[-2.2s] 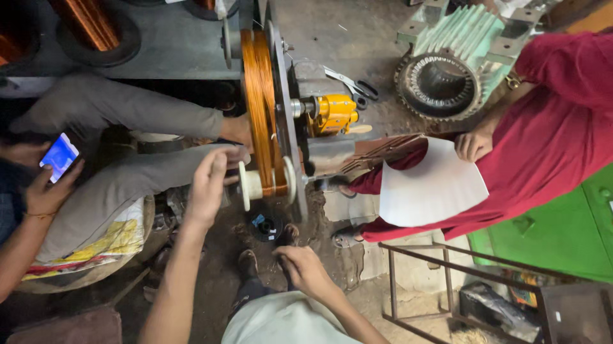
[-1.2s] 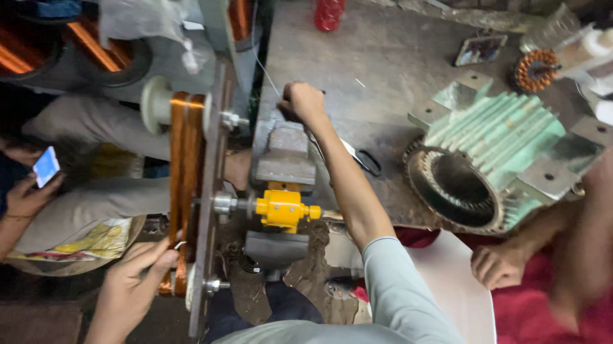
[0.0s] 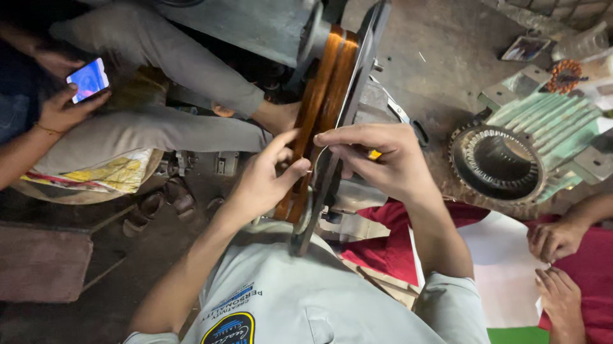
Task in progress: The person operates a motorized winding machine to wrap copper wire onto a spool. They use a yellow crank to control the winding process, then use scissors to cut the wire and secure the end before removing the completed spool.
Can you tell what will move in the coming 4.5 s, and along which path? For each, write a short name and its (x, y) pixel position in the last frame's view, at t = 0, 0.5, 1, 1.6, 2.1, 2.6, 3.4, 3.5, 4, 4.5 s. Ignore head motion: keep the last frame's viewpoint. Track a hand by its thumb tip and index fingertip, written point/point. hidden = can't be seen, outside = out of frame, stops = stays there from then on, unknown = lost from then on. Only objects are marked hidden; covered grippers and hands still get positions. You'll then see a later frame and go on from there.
thin white tie wire: (324, 148) (331, 78) (340, 82) (366, 83) (365, 81) (363, 62) (355, 81) (355, 81) (360, 87) (366, 83)
left hand: (306, 164)/(297, 130) (298, 161)/(305, 137) (304, 141)/(308, 129) (317, 140)/(322, 128) (317, 147)/(314, 137) (307, 157)/(305, 146) (305, 153)/(302, 145) (306, 147)/(303, 139) (318, 136)/(313, 128) (317, 135)/(313, 125)
right hand: (336, 150)/(324, 136) (340, 119)/(332, 103) (344, 139)/(335, 118) (336, 156)/(337, 141) (332, 149)/(330, 135) (315, 135)/(305, 120) (318, 153)/(314, 140) (318, 149)/(317, 138) (329, 137)/(333, 130) (329, 140)/(331, 134)

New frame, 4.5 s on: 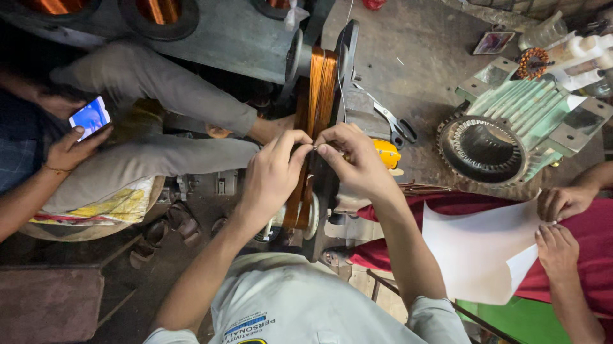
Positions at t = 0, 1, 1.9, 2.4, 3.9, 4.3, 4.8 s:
black-handled scissors: (391, 118) (391, 118) (401, 131) (307, 253) (323, 257) (426, 238) (418, 227)
thin white tie wire: (342, 96) (328, 106) (301, 107) (303, 108) (406, 52) (358, 68) (346, 55)
left hand: (308, 146)/(302, 138) (304, 153)/(308, 141) (279, 169)/(272, 159) (275, 173)/(268, 167) (445, 129)/(457, 125) (375, 146)/(375, 144) (386, 152)/(382, 150)
right hand: (319, 150)/(320, 144) (373, 121)/(375, 112) (396, 152)/(403, 146) (326, 317)/(292, 286) (308, 317)/(292, 277) (376, 255)/(388, 243) (380, 235)/(390, 229)

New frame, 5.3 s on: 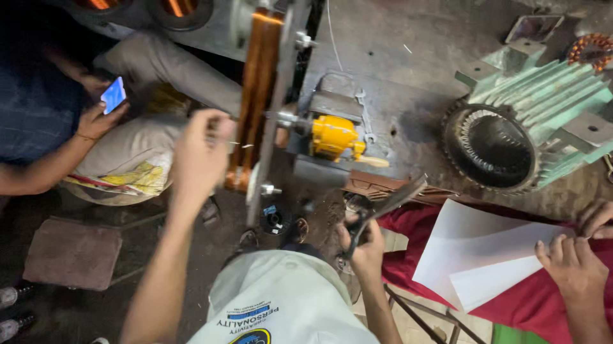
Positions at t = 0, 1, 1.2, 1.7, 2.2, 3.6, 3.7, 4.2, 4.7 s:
winding arm with white spools and copper coil: (263, 105) (255, 104) (255, 104) (251, 112) (250, 121) stops
black-handled scissors: (374, 215) (304, 187) (305, 188) (303, 189) (306, 268) (409, 122) (405, 114) (400, 103) (391, 121)
left hand: (229, 120)/(222, 112) (224, 143)/(238, 138) (233, 141)/(240, 140) (217, 188)/(205, 156) (240, 247)/(247, 245) (303, 229)/(302, 223) (302, 221)/(302, 208) (292, 210)/(291, 196) (297, 209)/(294, 195)
right hand: (340, 228)/(351, 221) (263, 222)/(273, 209) (263, 221)/(272, 208) (266, 224)/(275, 211) (318, 294)/(319, 281) (406, 153)/(419, 137) (403, 140)/(414, 127) (400, 127)/(411, 108) (415, 158)/(415, 153)

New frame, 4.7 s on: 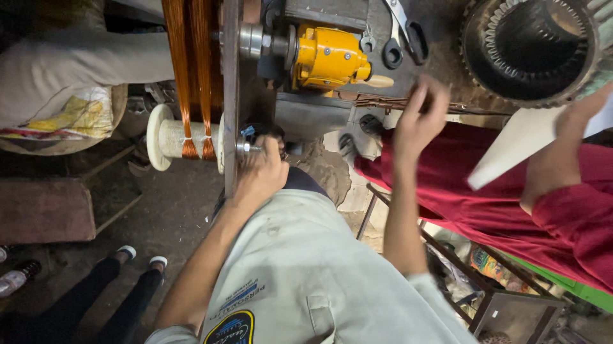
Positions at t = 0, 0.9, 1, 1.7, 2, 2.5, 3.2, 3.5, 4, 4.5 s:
steel hex nut: (244, 148) (244, 148) (244, 148) (244, 148) (244, 148) (244, 148) (244, 148) (244, 148) (242, 149) (223, 164)
left hand: (282, 159)/(276, 144) (284, 160)/(275, 140) (283, 162)/(269, 139) (275, 155)/(273, 143) (276, 155)/(272, 143) (278, 157)/(275, 145) (190, 181)/(191, 173) (105, 153)/(98, 139) (183, 182)/(187, 163) (98, 175)/(89, 160)
right hand: (421, 90)/(421, 83) (265, 158)/(258, 159) (267, 154)/(259, 156) (291, 168)/(293, 158) (306, 157)/(315, 144) (330, 146)/(329, 145) (320, 151)/(320, 146) (361, 155)/(359, 144) (265, 147)/(262, 134) (304, 165)/(306, 156)

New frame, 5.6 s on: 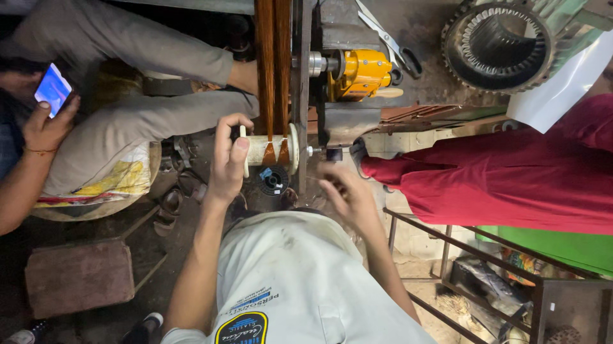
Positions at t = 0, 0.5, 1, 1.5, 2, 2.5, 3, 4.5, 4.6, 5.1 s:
winding arm with white spools and copper coil: (284, 65) (296, 51) (278, 72) (279, 66) (285, 55) (284, 60) (287, 60) (280, 51) (280, 51) (278, 58)
steel open-ended wrench: hidden hidden (369, 53) (408, 74) (526, 73) (416, 106) (337, 113) (322, 165) (321, 164) (327, 171)
steel hex nut: (309, 151) (309, 151) (309, 151) (309, 151) (309, 151) (309, 151) (309, 151) (312, 138) (311, 139) (313, 143)
left hand: (241, 142)/(246, 127) (253, 132)/(254, 137) (236, 146)/(234, 156) (245, 138)/(251, 144) (258, 121)/(253, 133) (252, 116)/(244, 131) (257, 115)/(251, 132) (251, 111)/(247, 128) (251, 114)/(247, 128) (251, 118)/(249, 131)
right hand: (321, 185)/(322, 165) (474, 145)/(475, 140) (363, 66)/(372, 64) (411, 81)/(407, 77) (513, 71)/(512, 64) (483, 87)/(443, 75) (370, 55)/(356, 72) (318, 181)/(315, 174) (316, 179)/(312, 173) (317, 171)/(310, 174)

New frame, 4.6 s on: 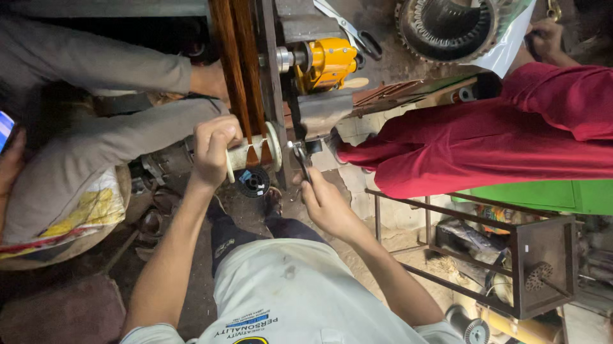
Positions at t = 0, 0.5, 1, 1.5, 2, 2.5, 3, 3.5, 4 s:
winding arm with white spools and copper coil: (249, 63) (252, 70) (248, 64) (242, 66) (249, 69) (248, 68) (245, 69) (242, 76) (241, 79)
steel open-ended wrench: (306, 168) (312, 174) (306, 160) (299, 166) (307, 167) (299, 158) (302, 145) (317, 165) (333, 158)
steel hex nut: (292, 145) (294, 149) (303, 147) (289, 160) (293, 150) (297, 156) (290, 152) (289, 160) (286, 164)
left hand: (229, 130)/(226, 145) (229, 135)/(229, 147) (220, 123)/(227, 149) (217, 124)/(220, 153) (227, 134)/(228, 153) (219, 131)/(226, 159) (214, 125)/(220, 157) (204, 128)/(211, 160) (204, 130)/(210, 163)
right hand: (304, 184)/(299, 178) (304, 176)/(297, 180) (291, 178)/(285, 169) (295, 162)/(294, 172) (306, 175)/(308, 164) (280, 156)/(278, 150) (296, 154)/(291, 156) (297, 169)/(297, 163) (317, 167)/(317, 133)

